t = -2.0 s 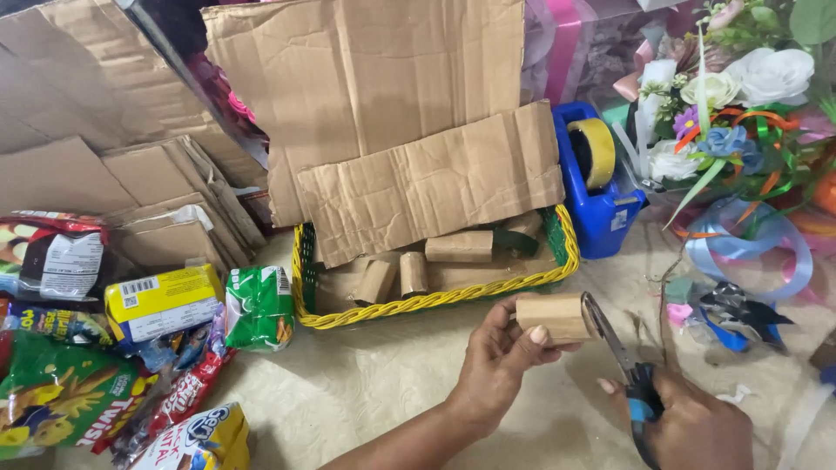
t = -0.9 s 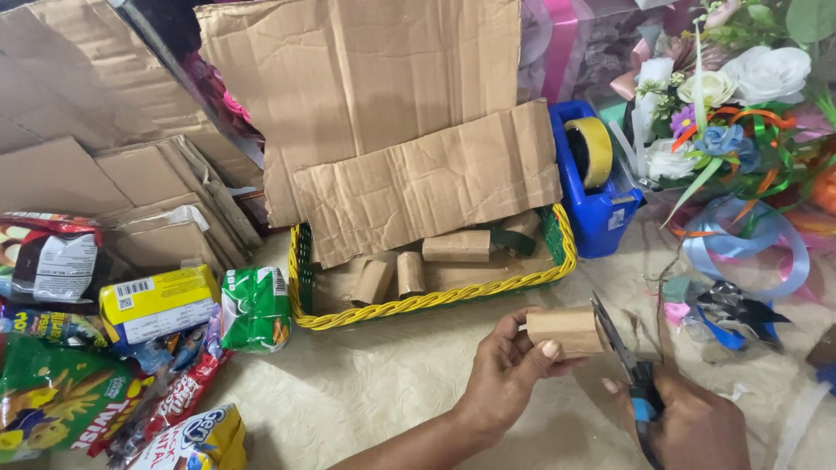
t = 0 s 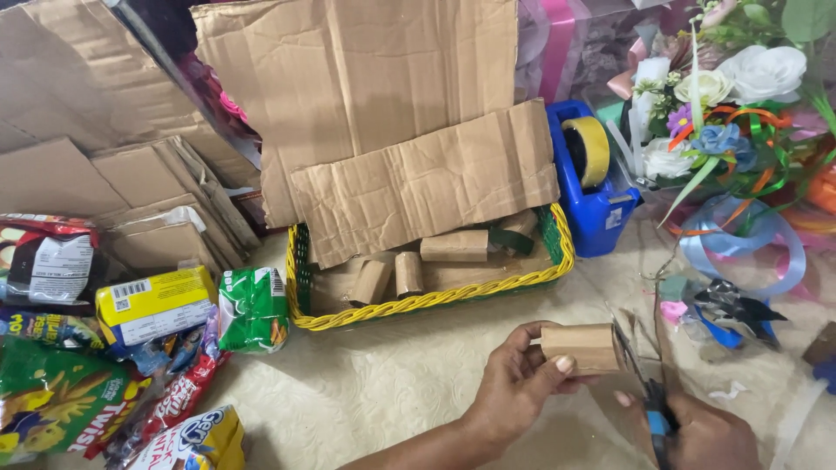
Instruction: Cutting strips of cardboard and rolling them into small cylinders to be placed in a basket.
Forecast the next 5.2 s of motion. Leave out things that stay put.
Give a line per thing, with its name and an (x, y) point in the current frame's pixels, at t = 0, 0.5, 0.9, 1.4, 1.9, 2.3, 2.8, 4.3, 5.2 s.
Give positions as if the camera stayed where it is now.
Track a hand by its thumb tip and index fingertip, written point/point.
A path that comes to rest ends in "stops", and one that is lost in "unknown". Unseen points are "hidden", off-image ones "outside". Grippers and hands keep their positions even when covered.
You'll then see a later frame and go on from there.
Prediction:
rolled cardboard strip with blue and white inner side: (580, 349) (565, 351) (572, 359) (560, 346) (554, 341) (548, 347) (539, 341) (575, 366) (558, 377)
blue and black scissors: (649, 392) (723, 362) (657, 367) (638, 371) (621, 366) (621, 373) (619, 371) (636, 365) (614, 362)
left hand: (568, 358)/(560, 334) (551, 373)/(564, 325) (566, 370)/(560, 327) (552, 364)/(560, 323) (548, 362)/(552, 320) (547, 368)/(548, 329) (547, 362)/(539, 333) (559, 362)/(537, 364) (539, 360)/(545, 326)
right hand: (617, 403)/(648, 374) (686, 374)/(644, 351) (594, 374)/(586, 365) (598, 385)/(596, 350) (599, 407)/(652, 339) (601, 413)/(667, 382) (604, 392)/(658, 391) (629, 392)/(682, 392) (617, 410)/(659, 360)

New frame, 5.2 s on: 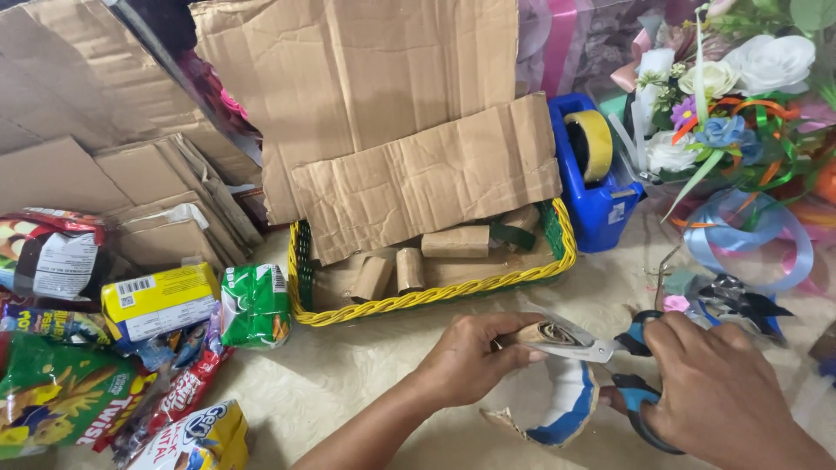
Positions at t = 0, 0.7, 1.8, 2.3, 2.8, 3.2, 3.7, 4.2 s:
rolled cardboard strip with blue and white inner side: (555, 372) (559, 384) (582, 395) (627, 381) (637, 373) (590, 381) (523, 402) (517, 403)
blue and black scissors: (614, 358) (607, 366) (629, 373) (683, 366) (695, 355) (697, 344) (625, 372) (611, 358)
left hand: (537, 355)/(543, 321) (549, 369)/(556, 352) (573, 375)/(539, 378) (632, 364)/(604, 360) (638, 352)/(641, 322) (574, 355)/(584, 331) (532, 384)/(514, 348) (517, 378)/(506, 345)
right hand: (616, 405)/(659, 356) (599, 413)/(643, 366) (628, 406)/(661, 380) (692, 401)/(708, 390) (694, 386)/(720, 384) (663, 375)/(711, 375) (591, 389)/(663, 308) (591, 368)/(638, 358)

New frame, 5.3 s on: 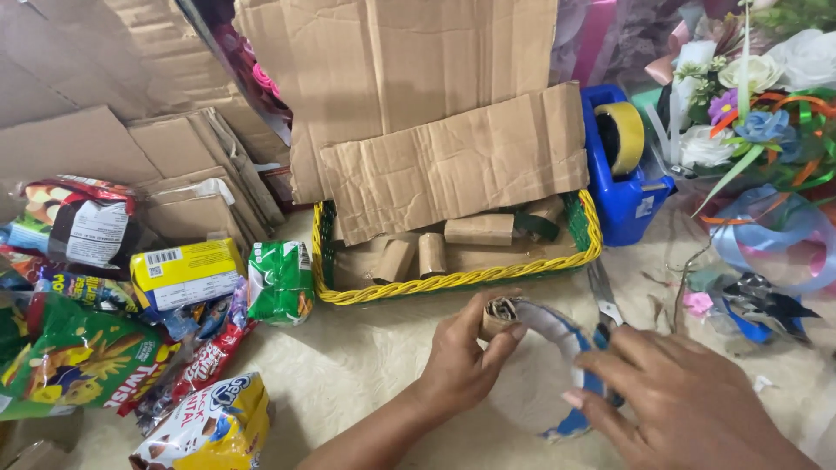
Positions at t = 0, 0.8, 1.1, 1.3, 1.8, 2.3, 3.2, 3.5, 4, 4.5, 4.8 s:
rolled cardboard strip with blue and white inner side: (542, 333) (533, 276) (547, 275) (524, 293) (499, 339) (503, 349) (507, 356) (505, 358) (503, 352) stops
left hand: (520, 328)/(517, 294) (496, 321)/(516, 328) (531, 338)/(536, 348) (492, 296)/(527, 301) (475, 326)/(441, 372) (490, 369)/(499, 350) (507, 426)/(501, 402) (503, 437)/(509, 407) (499, 439)/(508, 425) (519, 428)/(509, 437) (537, 445)/(503, 442)
right hand: (568, 397)/(580, 366) (583, 330)/(603, 247) (538, 355)/(529, 315) (540, 366)/(527, 333) (536, 403)/(524, 386) (536, 421)/(528, 417) (535, 458)/(539, 452) (547, 464)/(544, 463) (542, 462)/(544, 456) (536, 448)/(541, 430) (533, 443)/(531, 421)

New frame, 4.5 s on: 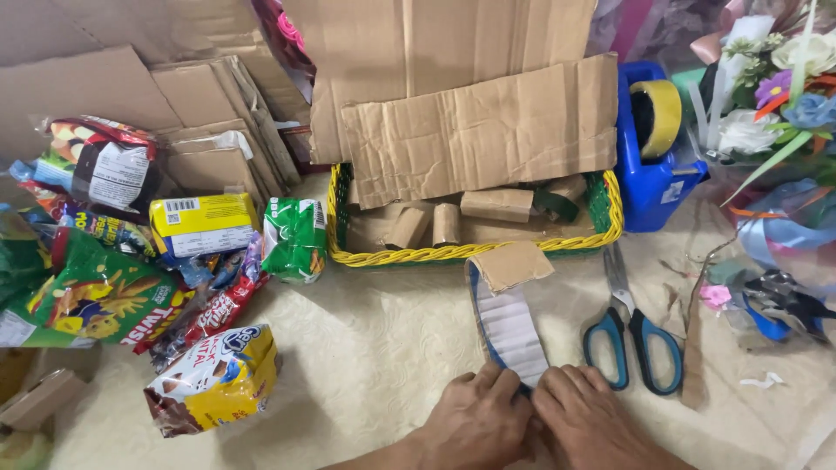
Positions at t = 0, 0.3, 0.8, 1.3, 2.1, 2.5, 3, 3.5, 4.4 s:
rolled cardboard strip with blue and white inner side: (511, 326) (513, 326) (517, 318) (524, 321) (514, 345) (518, 338) (510, 337) (505, 333) (504, 332)
dark green ribbon piece: (555, 205) (555, 205) (555, 205) (555, 205) (555, 205) (555, 205) (555, 205) (543, 199) (571, 178)
left hand: (523, 405)/(512, 413) (539, 423)/(505, 417) (522, 427)/(503, 401) (508, 394)/(508, 399) (526, 412)/(528, 412) (521, 401)/(509, 381) (523, 391)/(510, 389) (523, 393)/(500, 395) (522, 392)/(502, 392)
right hand: (537, 427)/(543, 410) (536, 421)/(535, 400) (544, 397)/(546, 397) (539, 407)/(547, 393) (555, 409)/(549, 400) (551, 396)/(542, 385) (603, 252)/(593, 252) (545, 208)/(543, 182) (576, 160)/(582, 171)

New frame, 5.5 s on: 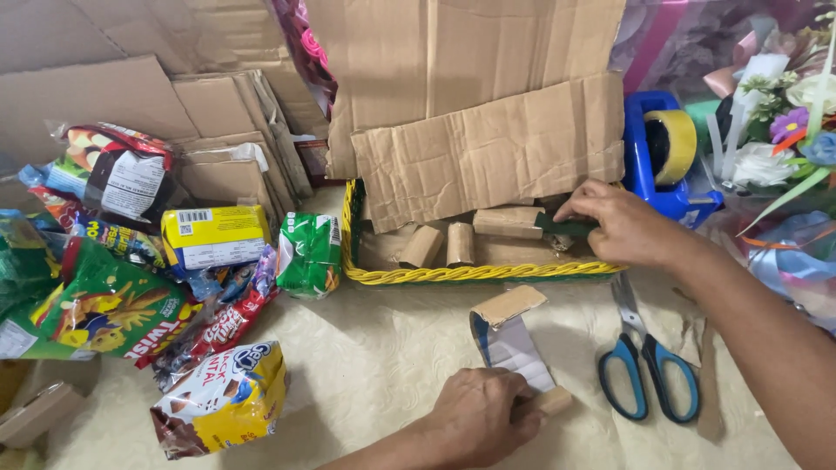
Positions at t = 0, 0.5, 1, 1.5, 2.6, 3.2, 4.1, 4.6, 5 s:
dark green ribbon piece: (562, 227) (556, 228) (556, 231) (650, 205) (792, 316) stops
left hand: (533, 415)/(521, 409) (536, 418)/(525, 402) (534, 418)/(522, 405) (531, 416)/(519, 405) (540, 417)/(528, 410) (527, 393)/(518, 390) (528, 411)/(504, 394) (510, 381)/(506, 367) (528, 410)/(518, 399)
right hand: (605, 235)/(555, 223) (579, 228)/(562, 222) (582, 224)/(571, 221) (659, 214)/(645, 199) (590, 427)/(562, 409) (557, 407)/(547, 380) (547, 437)/(541, 398) (535, 388)/(519, 352) (548, 420)/(538, 374)

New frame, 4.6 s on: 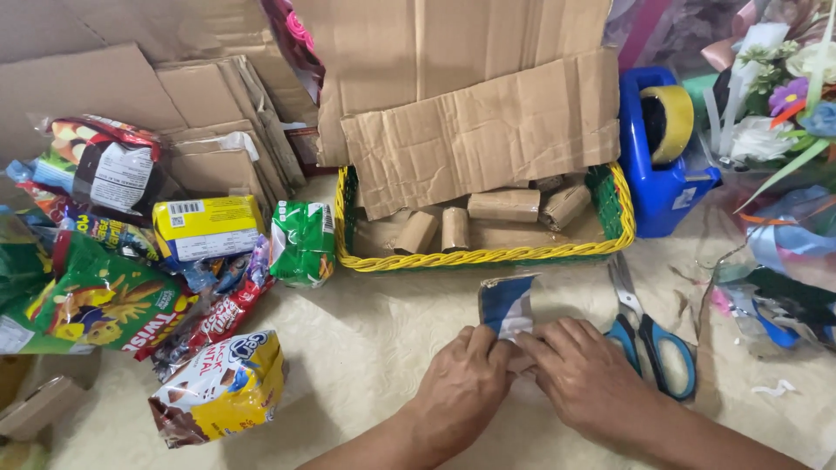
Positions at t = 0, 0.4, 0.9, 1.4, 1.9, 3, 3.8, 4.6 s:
rolled cardboard strip with blue and white inner side: (512, 326) (518, 346) (508, 323) (519, 344) (505, 341) (555, 356) (557, 370) (549, 350)
left hand: (507, 364)/(503, 350) (526, 392)/(516, 382) (513, 372)/(507, 342) (509, 374)/(509, 357) (499, 340)/(480, 316) (554, 368)/(556, 322) (566, 427)/(591, 328) (538, 375)/(540, 322)
right hand: (533, 371)/(517, 335) (546, 402)/(535, 357) (533, 367)/(511, 325) (546, 390)/(533, 350) (525, 361)/(509, 328) (554, 321)/(534, 346) (563, 344)/(550, 343) (539, 364)/(547, 340)

